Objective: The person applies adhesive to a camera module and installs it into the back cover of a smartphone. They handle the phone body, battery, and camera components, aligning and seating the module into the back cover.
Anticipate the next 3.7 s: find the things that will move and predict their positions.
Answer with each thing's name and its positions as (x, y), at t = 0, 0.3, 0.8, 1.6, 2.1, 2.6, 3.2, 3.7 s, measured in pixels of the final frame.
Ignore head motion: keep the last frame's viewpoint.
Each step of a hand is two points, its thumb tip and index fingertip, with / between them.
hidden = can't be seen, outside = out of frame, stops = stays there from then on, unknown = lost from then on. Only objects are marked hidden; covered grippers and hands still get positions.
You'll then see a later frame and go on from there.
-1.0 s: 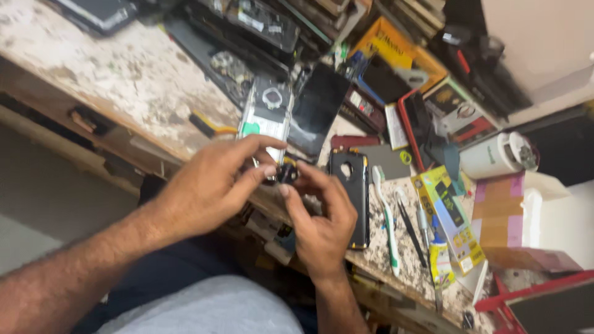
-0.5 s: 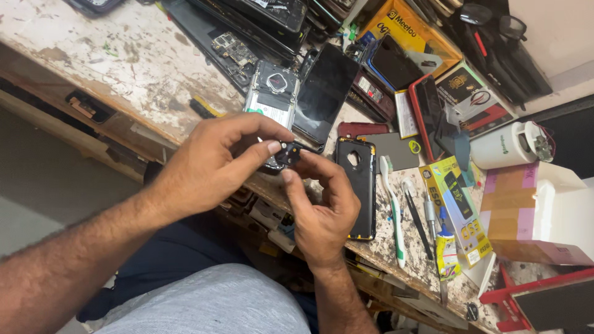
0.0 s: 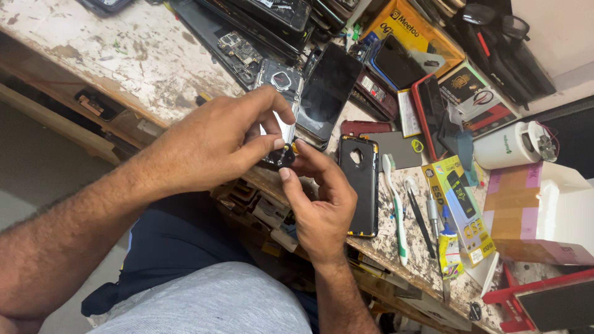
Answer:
small black camera module: (282, 156) (280, 153) (298, 158) (381, 201) (381, 198) (376, 200) (381, 194) (366, 193)
left hand: (277, 138)/(285, 118) (279, 139)/(278, 120) (276, 132)/(267, 116) (351, 229)/(347, 187) (358, 220)/(349, 168) (353, 233)/(357, 169) (319, 133)/(321, 119) (273, 93)/(282, 79)
right hand: (283, 172)/(299, 143) (281, 171)/(293, 141) (294, 173)/(306, 149) (375, 214)/(390, 196) (378, 212)/(392, 194) (375, 213)/(388, 195) (377, 206)/(396, 190) (361, 207)/(380, 189)

